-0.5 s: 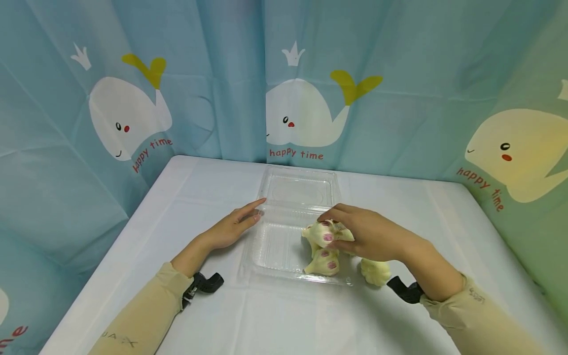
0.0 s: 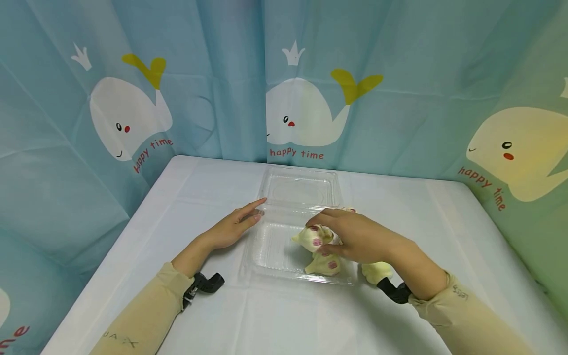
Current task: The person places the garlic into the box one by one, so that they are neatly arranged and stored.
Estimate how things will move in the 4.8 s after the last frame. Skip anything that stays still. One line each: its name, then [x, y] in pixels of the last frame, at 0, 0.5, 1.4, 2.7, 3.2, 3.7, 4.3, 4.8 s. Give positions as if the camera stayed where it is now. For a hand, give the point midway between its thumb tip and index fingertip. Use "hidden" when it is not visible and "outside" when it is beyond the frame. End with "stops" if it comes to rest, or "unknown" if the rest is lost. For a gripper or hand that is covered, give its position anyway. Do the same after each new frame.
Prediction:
white garlic bulb with purple marks: [311, 239] [304, 243] [299, 248] stops
right hand: [324, 241] [317, 244] [311, 250] [312, 251] [316, 245] [330, 229] [346, 212] [356, 208]

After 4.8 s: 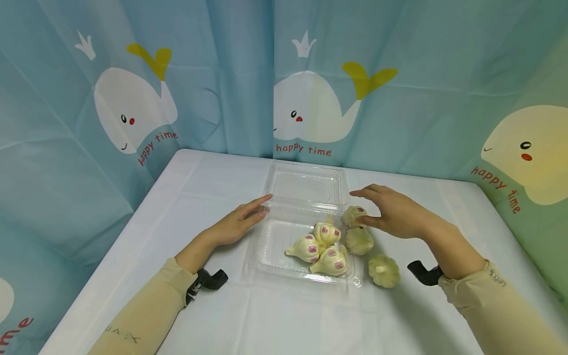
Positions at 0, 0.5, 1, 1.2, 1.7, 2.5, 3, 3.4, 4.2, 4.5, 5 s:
white garlic bulb with purple marks: [355, 217] [355, 217] [355, 217] [353, 216] [353, 215] [361, 213] [367, 210] [370, 205] [362, 203] [356, 204] [342, 204]
right hand: [365, 208] [371, 209] [366, 211] [365, 212] [362, 214] [371, 212] [376, 208] [378, 204] [371, 202] [366, 203] [352, 205]

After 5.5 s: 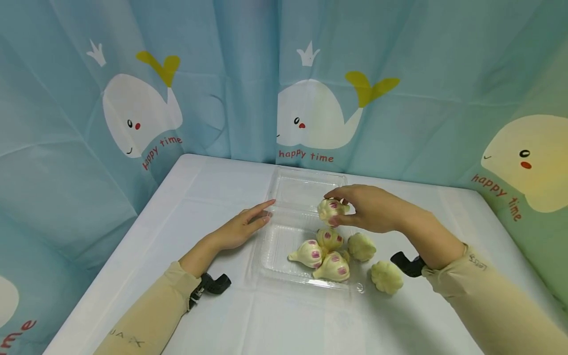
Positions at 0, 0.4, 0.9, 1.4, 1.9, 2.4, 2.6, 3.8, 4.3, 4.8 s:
white garlic bulb with purple marks: [330, 211] [320, 214] [310, 218] [301, 224] [295, 231] [294, 235] [294, 235] [301, 232] stops
right hand: [339, 212] [328, 215] [317, 220] [306, 225] [300, 232] [298, 235] [299, 235] [310, 233] [311, 229] [316, 224]

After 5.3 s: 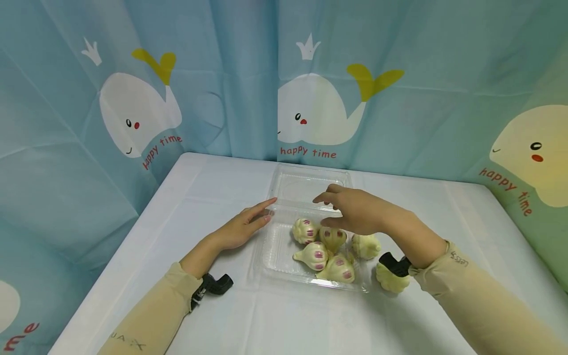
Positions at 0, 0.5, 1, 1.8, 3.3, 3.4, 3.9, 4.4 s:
right hand: [329, 215] [343, 212] [353, 212] [367, 217] [373, 233] [372, 234] [372, 241] [372, 242]

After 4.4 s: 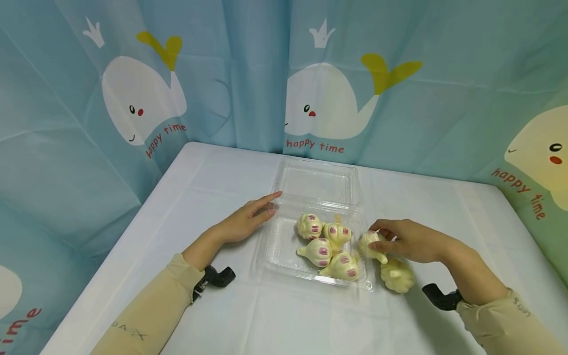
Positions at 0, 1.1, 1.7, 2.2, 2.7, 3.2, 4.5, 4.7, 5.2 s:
white garlic bulb with purple marks: [373, 245] [385, 228] [378, 221] [359, 219] [346, 222] [340, 225] [317, 226] [313, 227] [306, 234]
right hand: [379, 241] [394, 226] [386, 220] [367, 219] [355, 221] [349, 222] [325, 227] [321, 229] [313, 236]

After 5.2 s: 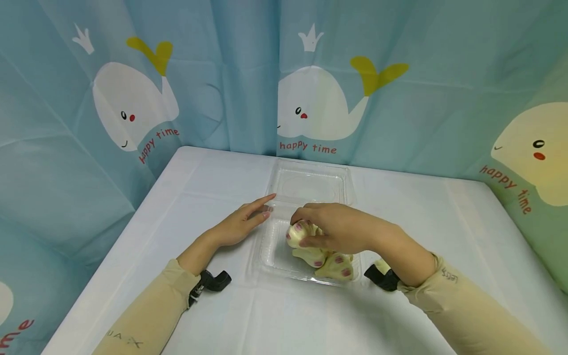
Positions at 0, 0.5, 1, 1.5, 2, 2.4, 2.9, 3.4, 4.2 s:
white garlic bulb with purple marks: [300, 235] [292, 243] [288, 249] [288, 254] [289, 257] stops
right hand: [307, 237] [300, 244] [298, 253] [299, 259] [301, 259] [302, 261] [304, 262] [306, 256] [324, 239]

